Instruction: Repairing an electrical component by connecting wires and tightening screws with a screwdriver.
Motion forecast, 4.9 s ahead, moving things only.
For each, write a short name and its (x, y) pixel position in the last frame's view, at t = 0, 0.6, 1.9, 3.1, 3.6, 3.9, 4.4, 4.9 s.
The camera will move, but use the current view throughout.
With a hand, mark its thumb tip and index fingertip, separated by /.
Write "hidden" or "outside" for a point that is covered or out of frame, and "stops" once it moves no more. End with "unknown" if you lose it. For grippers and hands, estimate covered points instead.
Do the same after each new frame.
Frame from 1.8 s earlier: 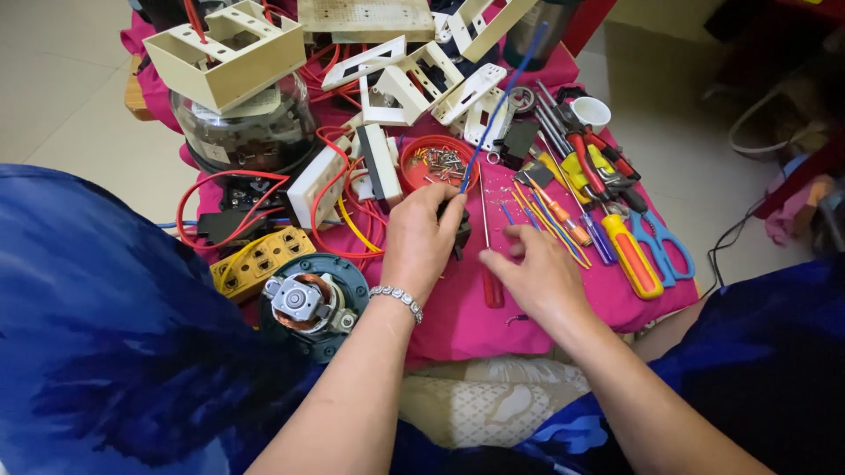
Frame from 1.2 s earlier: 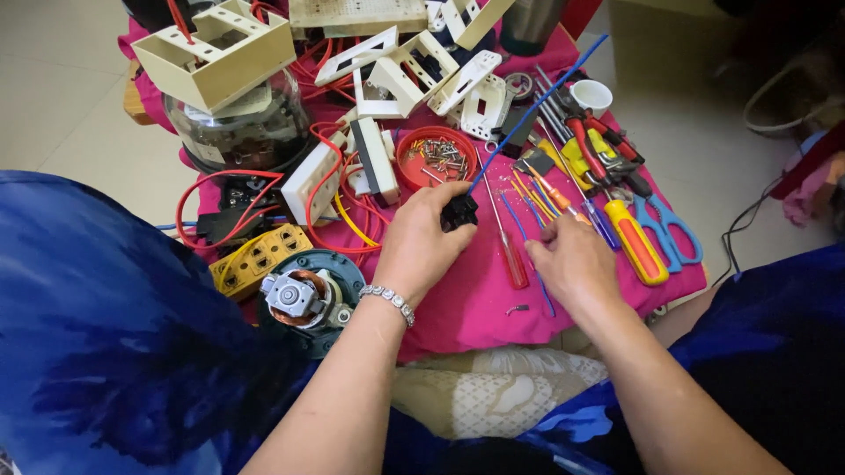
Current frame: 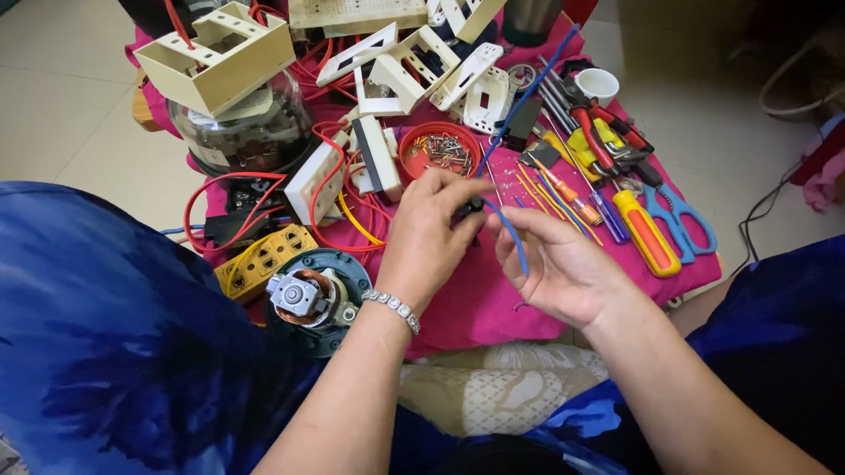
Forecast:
black switch block with blue lead: (467, 208) (466, 214) (450, 198) (456, 195) (453, 203) (455, 203) (456, 196) (456, 195)
blue wire piece: (512, 234) (411, 122) (416, 128) (438, 122) (406, 129) (408, 129) (425, 112) (437, 110)
long red-handled screwdriver: (502, 211) (519, 229) (557, 257) (571, 258) (560, 255) (561, 254) (559, 256) (549, 264)
left hand: (480, 218)/(492, 187) (433, 213)/(438, 194) (443, 177)/(431, 161) (458, 181)/(449, 165) (421, 174)/(440, 173) (424, 177)/(441, 172) (437, 171)/(449, 161) (436, 174)/(452, 161)
right hand: (509, 213)/(499, 212) (508, 246)/(525, 231) (557, 278)/(542, 258) (568, 259)/(537, 251) (551, 277)/(528, 250) (549, 275)/(525, 250) (561, 274)/(528, 253) (560, 273)/(520, 267)

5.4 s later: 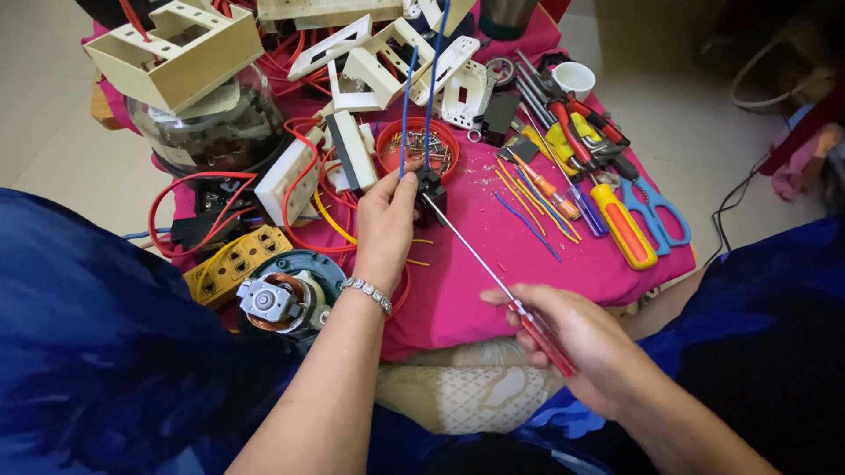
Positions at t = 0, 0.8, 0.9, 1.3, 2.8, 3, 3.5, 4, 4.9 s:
blue wire piece: (405, 111) (420, 113) (423, 115) (424, 116) (426, 119) (424, 117) (383, 114) (342, 97) (383, 82)
long red-handled screwdriver: (508, 294) (498, 308) (503, 306) (500, 302) (498, 298) (505, 294) stops
left hand: (409, 176)/(421, 163) (416, 182)/(433, 169) (419, 185)/(428, 170) (425, 186)/(435, 172) (426, 187)/(432, 172) (425, 185)/(431, 172) (388, 155)/(395, 134) (398, 149)/(394, 135) (417, 157)/(419, 140)
right hand: (518, 283)/(482, 297) (477, 292)/(480, 303) (483, 282)/(475, 292) (478, 269)/(468, 285) (475, 272)/(469, 279) (478, 268)/(476, 271) stops

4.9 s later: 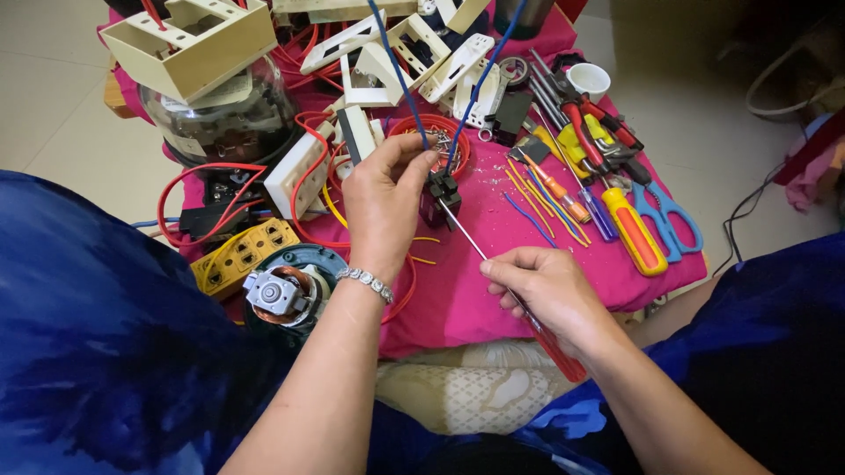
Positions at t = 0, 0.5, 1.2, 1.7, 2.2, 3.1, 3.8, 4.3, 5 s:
blue wire piece: (399, 77) (401, 97) (403, 73) (421, 86) (435, 84) (436, 83) (432, 81) (424, 80) (432, 84)
long red-handled screwdriver: (511, 290) (510, 291) (509, 292) (510, 290) (507, 298) (513, 280) (518, 291) (532, 285) (527, 286)
left hand: (430, 154)/(433, 136) (431, 162)/(433, 150) (433, 159)/(434, 162) (434, 167)/(438, 161) (437, 178)/(439, 168) (436, 178)/(434, 173) stops
right hand: (486, 265)/(485, 275) (484, 265)/(482, 273) (482, 264)/(482, 274) (488, 261)/(485, 272) (478, 281)/(482, 272) (511, 287)/(504, 276) (505, 297)/(500, 270) (525, 300)/(520, 266) (530, 296)/(516, 273)

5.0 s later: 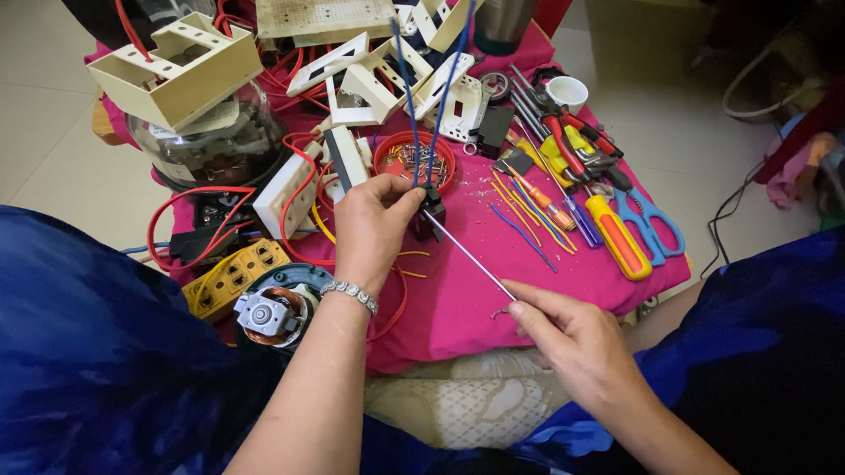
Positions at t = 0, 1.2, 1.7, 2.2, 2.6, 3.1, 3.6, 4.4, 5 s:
blue wire piece: (411, 106) (413, 107) (411, 112) (420, 111) (402, 110) (390, 105) (387, 110) (411, 114) hidden
long red-handled screwdriver: (512, 298) (510, 307) (501, 314) (501, 313) (489, 306) (508, 317) (507, 308) (519, 305) (511, 304)
left hand: (420, 191)/(417, 196) (425, 196)/(425, 191) (424, 198)/(420, 191) (424, 200)/(424, 194) (420, 197)/(425, 190) (416, 193)/(421, 181) (413, 196)/(423, 188) (440, 223)/(432, 184) (443, 222)/(426, 186)
right hand: (515, 308)/(502, 286) (526, 302)/(485, 299) (493, 322)/(478, 287) (512, 310)/(470, 292) (492, 311)/(462, 294) (510, 325)/(490, 323) (505, 316)/(495, 290) (512, 311)/(506, 285) (513, 310)/(486, 302)

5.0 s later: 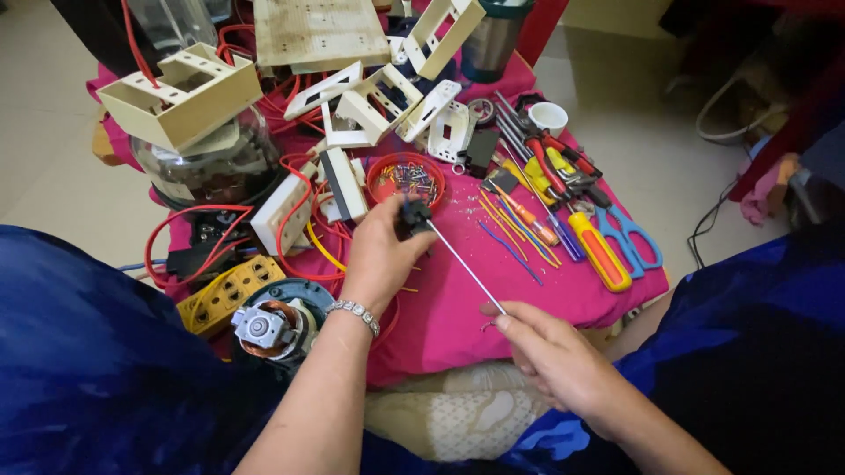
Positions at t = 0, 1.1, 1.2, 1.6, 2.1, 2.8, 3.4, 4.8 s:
black switch block with blue lead: (415, 219) (419, 222) (424, 223) (435, 216) (464, 226) (500, 230) (448, 226) (424, 228)
blue wire piece: hidden (374, 130) (373, 137) (370, 113) (375, 133) (327, 213) (288, 279) (280, 268)
long red-handled screwdriver: (500, 310) (447, 272) (447, 272) (447, 272) (447, 272) (447, 272) (447, 272) (514, 301)
left hand: (435, 236)/(419, 202) (422, 191)/(399, 175) (429, 199)/(405, 181) (454, 220)/(424, 180) (481, 241)/(458, 186) (516, 241)/(509, 215) (446, 263)/(443, 205) (424, 239)/(416, 209)
right hand: (503, 318)/(477, 312) (479, 259)/(468, 242) (477, 256)/(466, 240) (468, 235)/(454, 247) (492, 222)/(471, 245) (494, 224)/(479, 208) (493, 221)/(467, 225) (516, 312)/(500, 287)

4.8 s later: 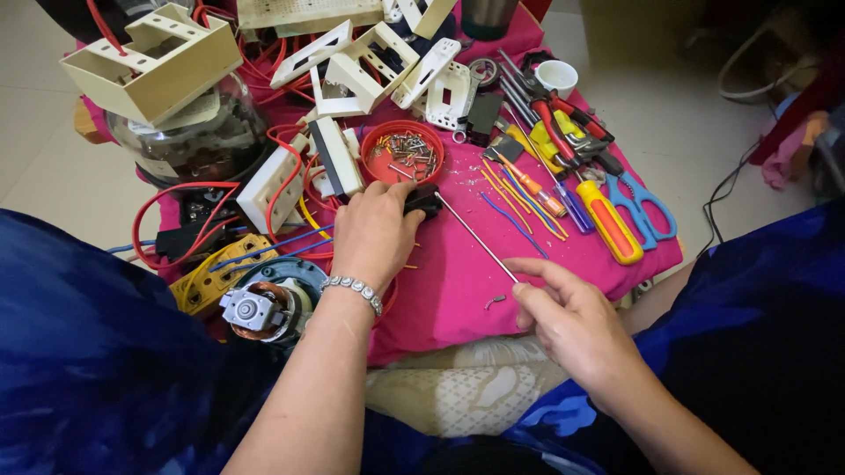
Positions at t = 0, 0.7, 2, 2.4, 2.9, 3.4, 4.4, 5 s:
black switch block with blue lead: (421, 202) (424, 205) (414, 197) (412, 197) (406, 193) (406, 191) (405, 194) (401, 186)
blue wire piece: (271, 248) (280, 259) (266, 264) (269, 262) (264, 263) stops
left hand: (421, 213)/(412, 182) (426, 224)/(414, 182) (412, 221)/(408, 179) (411, 220)/(408, 178) (407, 218)/(405, 177) (406, 216)/(401, 173) (405, 216)/(401, 176) (399, 191)/(387, 168)
right hand: (518, 290)/(501, 264) (524, 278)/(518, 291) (512, 289)/(498, 281) (516, 277)/(501, 295) (514, 292)/(498, 279) (509, 296)/(507, 270) (511, 295)/(498, 282) (519, 293)/(502, 276)

